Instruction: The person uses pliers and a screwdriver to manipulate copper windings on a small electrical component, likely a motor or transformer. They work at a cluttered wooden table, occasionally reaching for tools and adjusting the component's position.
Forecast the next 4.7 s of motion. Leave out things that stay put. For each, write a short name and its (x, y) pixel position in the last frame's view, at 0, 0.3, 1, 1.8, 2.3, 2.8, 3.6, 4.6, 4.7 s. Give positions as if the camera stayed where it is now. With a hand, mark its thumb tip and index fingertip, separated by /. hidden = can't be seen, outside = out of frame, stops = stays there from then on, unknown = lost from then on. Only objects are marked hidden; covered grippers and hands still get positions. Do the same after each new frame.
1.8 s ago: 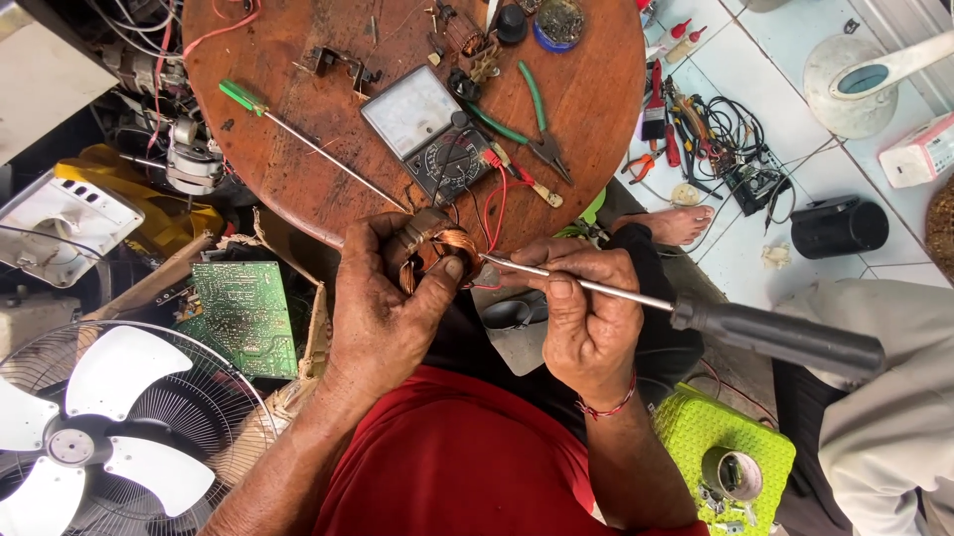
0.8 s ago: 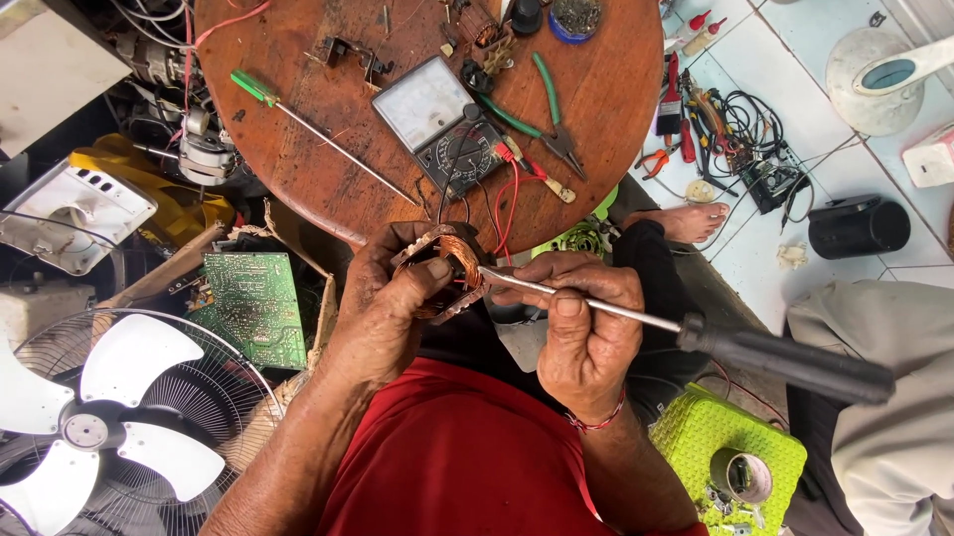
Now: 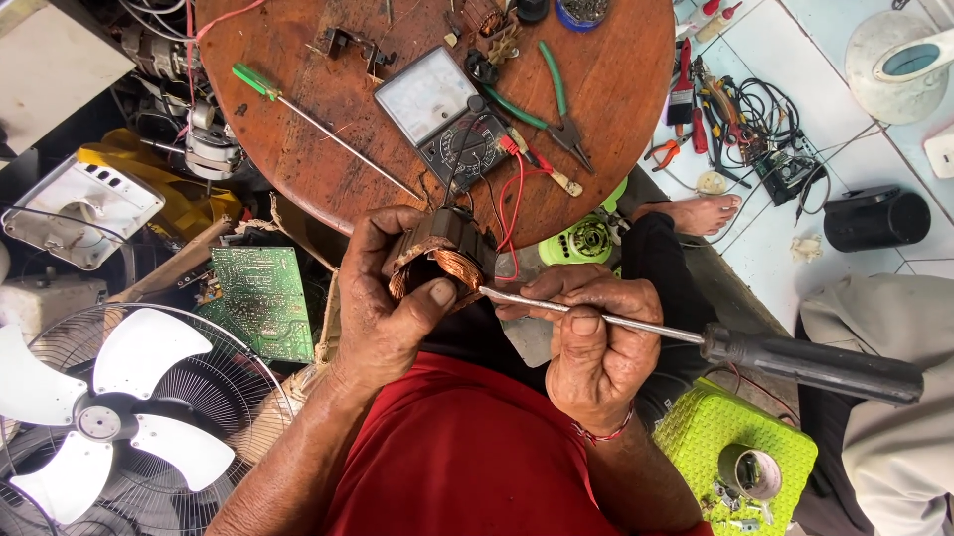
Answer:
motor stator with copper windings: (443, 259) (440, 259) (441, 260) (455, 269) (441, 257) (467, 262) (462, 261) (455, 267) (457, 267)
large black-handled screwdriver: (708, 341) (705, 344) (690, 393) (722, 324) (505, 292) (585, 302) (593, 298) (665, 436) (659, 424)
left hand: (458, 288)/(429, 226) (452, 288)/(420, 230) (470, 293)/(436, 229) (468, 290)/(455, 235) (477, 273)/(430, 233) (484, 266)/(449, 236) (473, 264)/(444, 235) (461, 281)/(434, 240) (462, 283)/(435, 241)
right hand: (582, 307)/(561, 307) (578, 313)/(561, 308) (546, 322)/(544, 317) (591, 317)/(572, 302) (497, 273)/(507, 271) (515, 278)/(518, 281) (520, 285)/(514, 280) (566, 368)/(560, 333) (561, 364)/(557, 329)

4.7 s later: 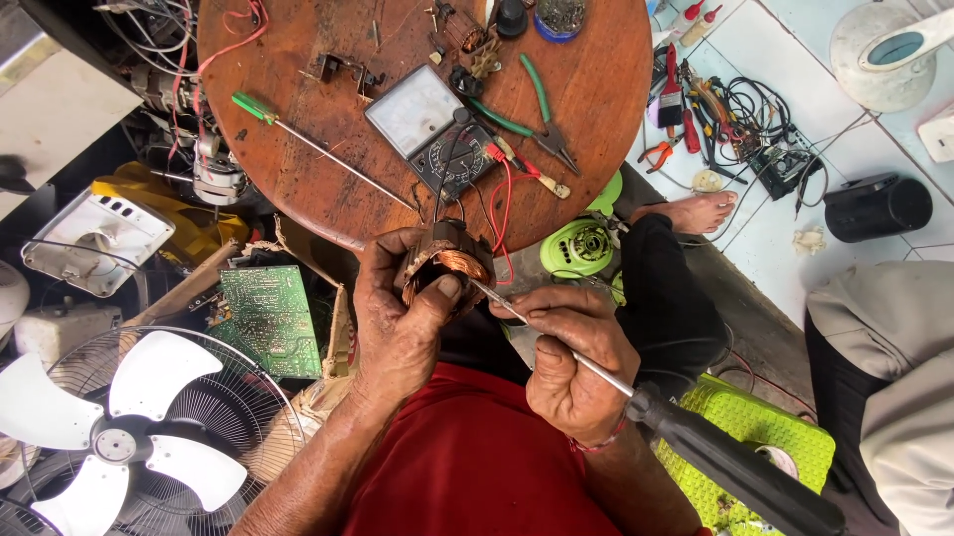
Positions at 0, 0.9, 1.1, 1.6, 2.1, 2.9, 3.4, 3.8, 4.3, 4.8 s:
motor stator with copper windings: (446, 266) (446, 277) (448, 280) (457, 301) (453, 288) (435, 276) (424, 274) (422, 272) (436, 289) (446, 266)
large black-handled screwdriver: (639, 400) (568, 449) (658, 321) (628, 263) (686, 362) (730, 419) (558, 334) (506, 323) (615, 165) (547, 96)
left hand: (451, 280)/(425, 243) (459, 278)/(445, 244) (463, 293)/(448, 245) (460, 343)/(467, 266) (446, 306)/(447, 254) (425, 289)/(418, 243) (419, 272)/(411, 233) (439, 267)/(423, 230) (456, 252)/(457, 231) (443, 221)/(445, 218)
right hand: (544, 348)/(539, 317) (500, 376)/(493, 358) (571, 317)/(536, 308) (567, 287)/(540, 293) (591, 339)/(551, 337) (635, 412)/(628, 384) (571, 358)/(554, 342) (568, 369)/(562, 375) (622, 198)/(624, 176) (556, 197)/(546, 183)

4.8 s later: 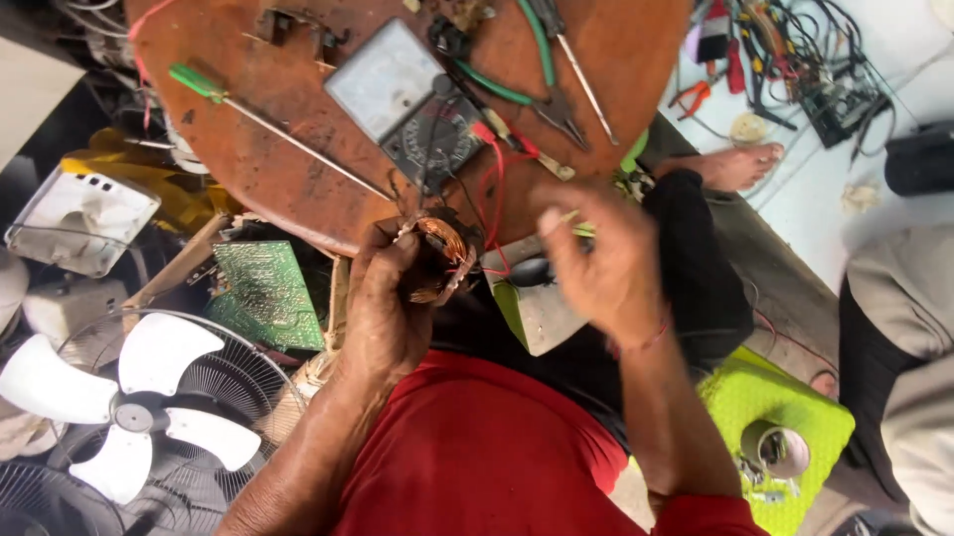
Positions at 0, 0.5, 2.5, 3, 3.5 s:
motor stator with copper windings: (437, 256) (460, 274) hidden (690, 241) (690, 241)
left hand: (414, 238)/(419, 230) (500, 286)/(473, 272) unknown
right hand: (550, 207)/(538, 187) (533, 299)/(528, 292) (676, 241)/(682, 256) (679, 263)/(700, 260) (768, 250)/(769, 248)

